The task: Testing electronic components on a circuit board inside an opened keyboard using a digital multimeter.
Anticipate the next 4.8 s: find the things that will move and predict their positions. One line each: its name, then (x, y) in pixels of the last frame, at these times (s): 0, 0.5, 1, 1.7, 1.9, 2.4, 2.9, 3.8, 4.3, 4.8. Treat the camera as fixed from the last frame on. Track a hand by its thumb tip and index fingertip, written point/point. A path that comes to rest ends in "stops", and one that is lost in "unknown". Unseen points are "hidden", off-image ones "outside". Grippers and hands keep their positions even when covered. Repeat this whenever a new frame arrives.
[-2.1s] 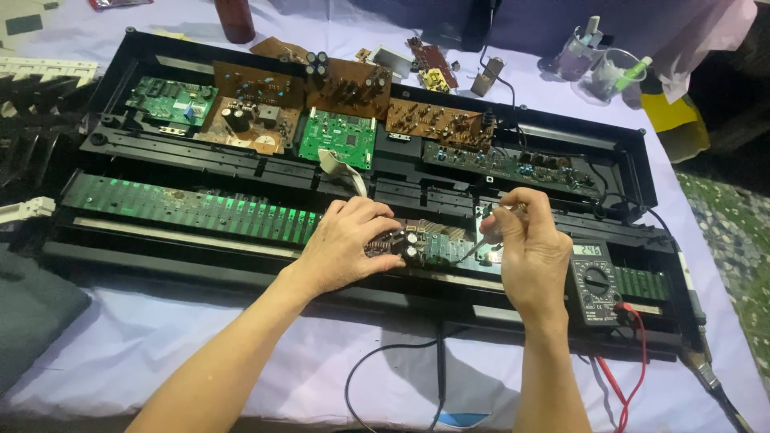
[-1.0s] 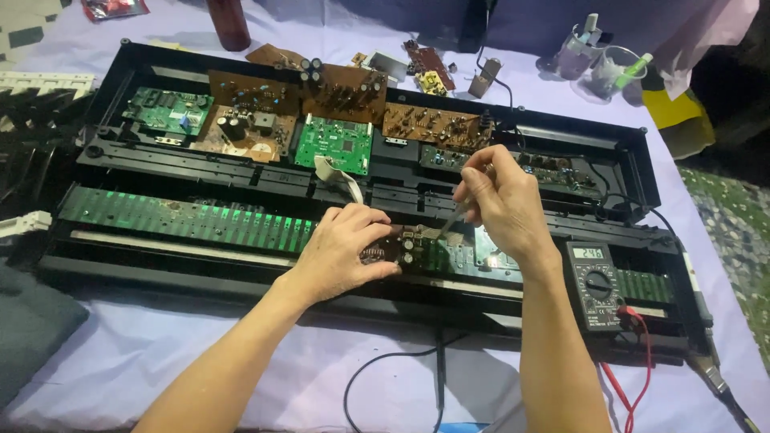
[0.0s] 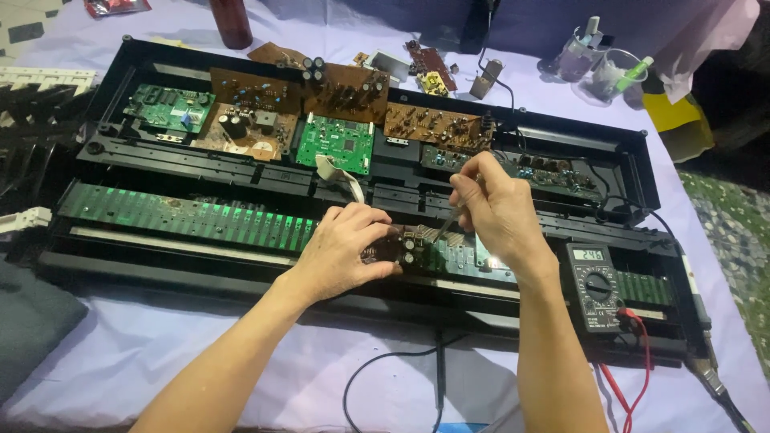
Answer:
thin metal screwdriver: (457, 215) (449, 226) (453, 223) (445, 227) (445, 230) (448, 227) (448, 221) (452, 218) (454, 211) (451, 221)
right hand: (454, 175)/(457, 187) (491, 156)/(464, 206) (479, 156)/(463, 207) (481, 159)/(457, 214) (470, 169)/(477, 222) (501, 152)/(467, 198) (452, 169)/(462, 185) (459, 185)/(456, 181) (458, 169)/(456, 169) (458, 195)/(452, 187)

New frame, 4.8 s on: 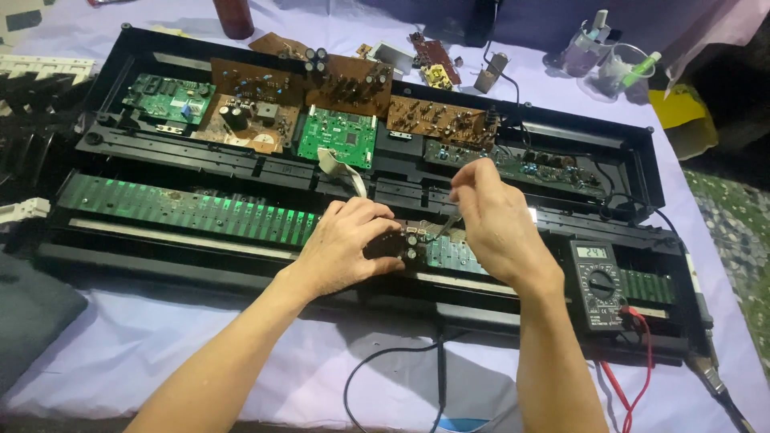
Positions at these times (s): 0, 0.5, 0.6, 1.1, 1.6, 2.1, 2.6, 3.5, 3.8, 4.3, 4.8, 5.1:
right hand: (463, 190)/(457, 182) (469, 177)/(466, 176) (464, 174)/(454, 170) (485, 150)/(457, 175) (482, 151)/(443, 183) (485, 151)/(465, 168) (459, 159)/(468, 176) (449, 176)/(445, 176) (454, 199)/(448, 187) (454, 186)/(450, 162) (467, 210)/(436, 183) (469, 213)/(443, 192)

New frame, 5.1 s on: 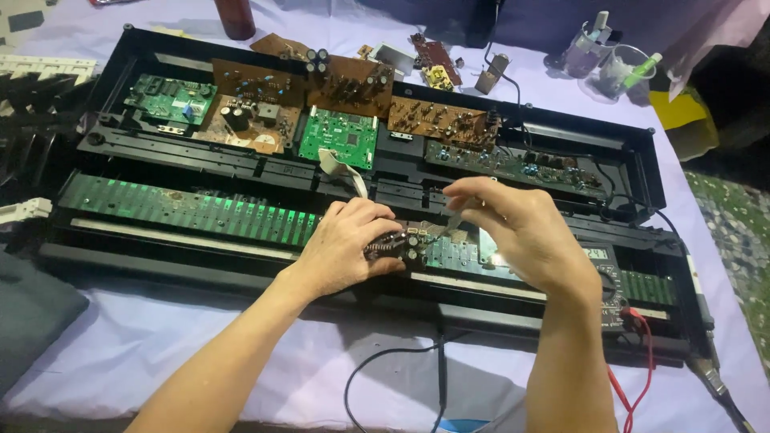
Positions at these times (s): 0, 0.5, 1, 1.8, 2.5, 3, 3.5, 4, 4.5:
right hand: (470, 215)/(445, 193) (459, 186)/(475, 190) (458, 182)/(473, 177) (460, 189)/(471, 191) (448, 186)/(470, 189) (466, 190)/(466, 185) (470, 206)/(447, 184) (471, 201)/(448, 173) (452, 194)/(448, 179)

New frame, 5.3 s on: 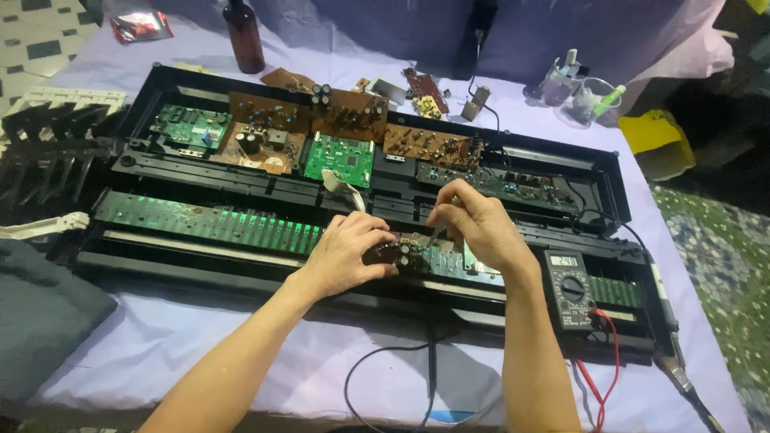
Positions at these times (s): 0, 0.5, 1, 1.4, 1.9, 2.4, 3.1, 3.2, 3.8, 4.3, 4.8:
thin metal screwdriver: (440, 226) (445, 225) (521, 254) (522, 257) (520, 256) (512, 265) (514, 264) (512, 264) (508, 267) (513, 263) (513, 258)
right hand: (436, 207)/(432, 209) (448, 204)/(447, 207) (554, 220)/(546, 219) (549, 224)/(539, 223) (542, 224)/(531, 225) (561, 223)/(528, 240) (567, 218)/(541, 230) (558, 205)/(529, 231) (553, 208)/(529, 249) (578, 205)/(546, 219) (559, 206)/(535, 216)

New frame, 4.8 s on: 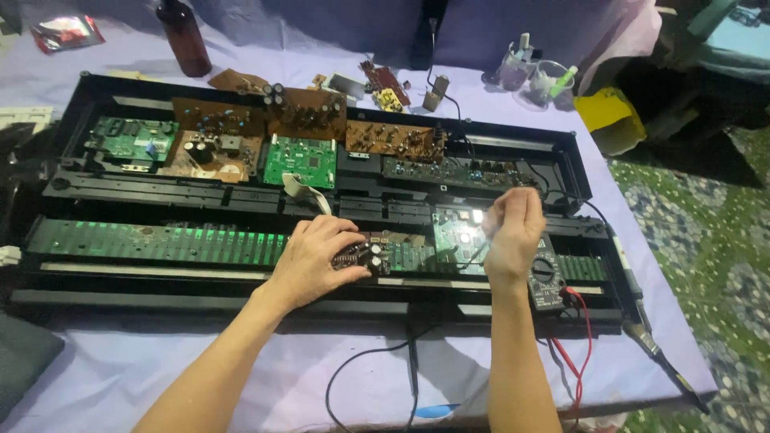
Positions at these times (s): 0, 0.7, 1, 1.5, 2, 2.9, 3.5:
right hand: (522, 191)/(500, 203) (507, 215)/(511, 201) (512, 249)/(486, 230) (512, 233)/(501, 207) (508, 227)/(505, 222) (505, 232)/(505, 232) (497, 227)/(492, 224)

